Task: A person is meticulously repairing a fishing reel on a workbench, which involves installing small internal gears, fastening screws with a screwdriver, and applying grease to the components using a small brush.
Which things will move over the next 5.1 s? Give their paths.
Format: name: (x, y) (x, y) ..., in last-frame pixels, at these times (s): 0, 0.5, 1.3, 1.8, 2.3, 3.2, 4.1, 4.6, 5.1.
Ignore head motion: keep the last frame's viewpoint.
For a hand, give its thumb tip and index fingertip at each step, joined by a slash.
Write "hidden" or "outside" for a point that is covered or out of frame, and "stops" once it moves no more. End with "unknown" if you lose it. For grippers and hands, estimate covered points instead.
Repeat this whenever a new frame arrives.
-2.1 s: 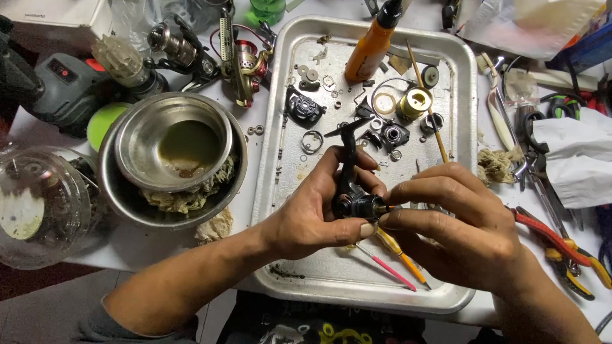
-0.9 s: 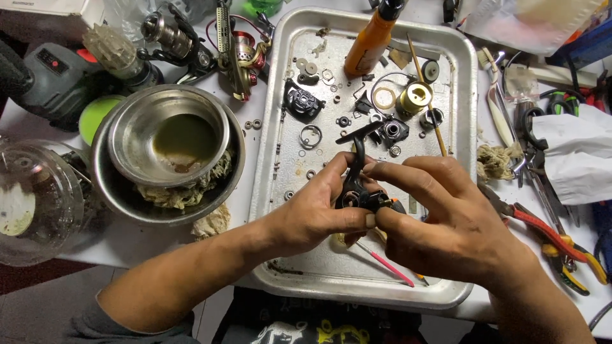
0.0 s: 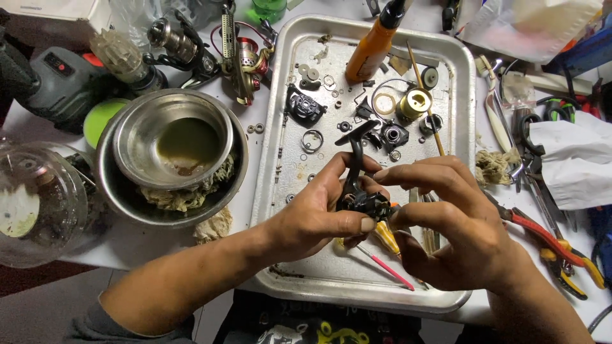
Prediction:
left hand: (369, 223)/(374, 173) (360, 220)/(359, 164) (362, 220)/(360, 165) (364, 224)/(361, 168) (362, 223)/(361, 169) (369, 228)/(368, 174) stops
right hand: (400, 230)/(399, 219) (394, 214)/(402, 205) (381, 217)/(386, 212) (382, 221)/(390, 213) (380, 221)/(388, 213) (391, 227)/(386, 217) (385, 218)/(388, 216) stops

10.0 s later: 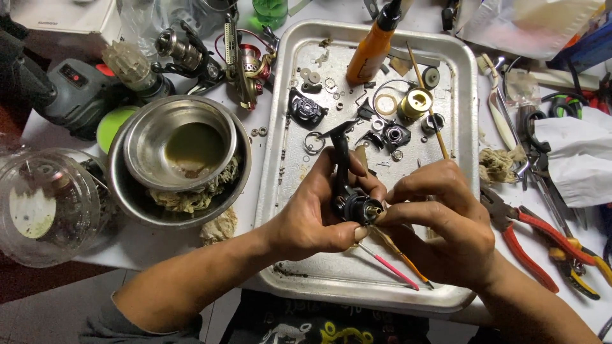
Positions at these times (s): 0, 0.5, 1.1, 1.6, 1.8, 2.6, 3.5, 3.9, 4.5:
black fishing reel body: (351, 195) (335, 174) (324, 159) (326, 159) (329, 159) (335, 173) (335, 182) (347, 191) (349, 194)
black and orange screwdriver: hidden (404, 222) (404, 222) (404, 222) (404, 222) (455, 181) (407, 211) (391, 224) (390, 225)
left hand: (361, 232)/(361, 176) (354, 209)/(345, 159) (344, 186)/(326, 141) (345, 184)/(327, 143) (347, 186)/(330, 145) (352, 203)/(337, 160) (359, 205)/(320, 177) (370, 215)/(331, 190) (367, 217)/(332, 200)
right hand: (378, 220)/(384, 214) (404, 213)/(412, 198) (439, 185)/(446, 179) (407, 225)/(411, 218) (404, 228)/(406, 214) (484, 180)/(455, 166) (406, 226)/(402, 213) (387, 237)/(385, 218) (385, 240)/(383, 220)

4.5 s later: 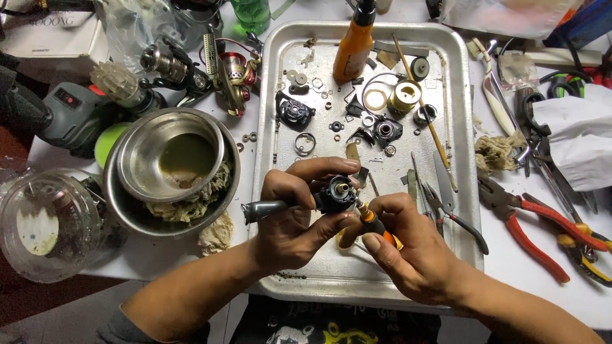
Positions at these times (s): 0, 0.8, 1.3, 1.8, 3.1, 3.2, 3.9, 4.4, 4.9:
right hand: (370, 239)/(368, 219) (369, 239)/(365, 219) (370, 240)/(364, 221) (370, 243)/(364, 221) (376, 245)/(368, 226) (373, 244)/(369, 225) (372, 241)/(368, 218) (372, 234)/(374, 212) (367, 227)/(378, 204)

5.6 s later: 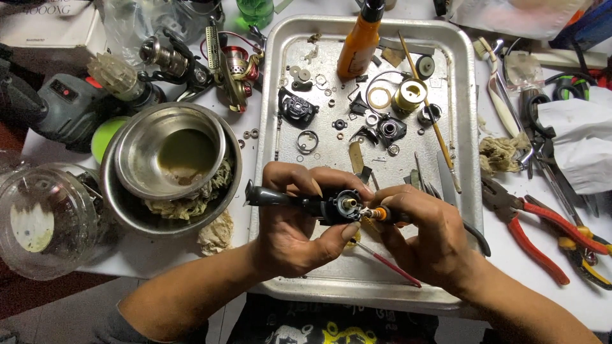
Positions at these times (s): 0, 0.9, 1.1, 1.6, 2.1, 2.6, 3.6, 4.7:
black fishing reel body: (327, 206) (326, 205) (327, 205) (326, 207) (326, 207) (327, 207) (329, 190) (335, 208)
black and orange screwdriver: (387, 215) (387, 218) (388, 219) (389, 218) (388, 218) (390, 219) (399, 213) (413, 222)
left hand: (353, 229)/(310, 194) (354, 229)/(312, 184) (355, 229)/(314, 185) (355, 229)/(310, 177) (354, 227)/(310, 174) (354, 227)/(309, 169) (349, 214)/(324, 145) (356, 230)/(356, 175)
right hand: (377, 225)/(392, 207) (372, 229)/(384, 208) (372, 231)/(383, 208) (375, 228)/(389, 210) (386, 227)/(401, 212) (375, 224)/(400, 212) (386, 224)/(394, 203) (401, 231)/(409, 208)

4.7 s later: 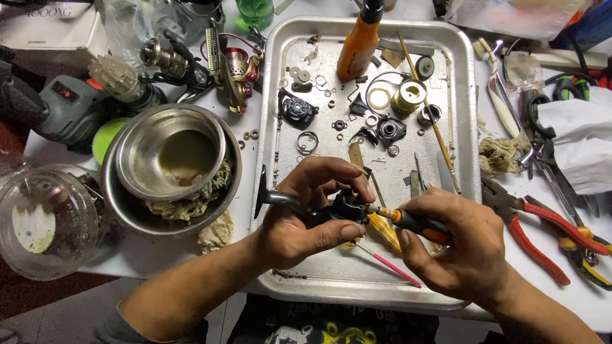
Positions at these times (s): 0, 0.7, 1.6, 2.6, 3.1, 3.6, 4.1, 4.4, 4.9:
black and orange screwdriver: (412, 223) (402, 237) (390, 251) (389, 244) stops
left hand: (355, 230)/(355, 176) (354, 231)/(348, 181) (355, 229)/(340, 184) (349, 229)/(336, 171) (347, 228)/(340, 165) (351, 230)/(339, 169) (354, 230)/(339, 170) (354, 232)/(339, 171) (355, 234)/(337, 175)
right hand: (401, 231)/(408, 208) (389, 247)/(400, 220) (388, 268)/(383, 252) (384, 258)/(381, 235) (385, 256)/(382, 236) (386, 256)/(380, 237) stops

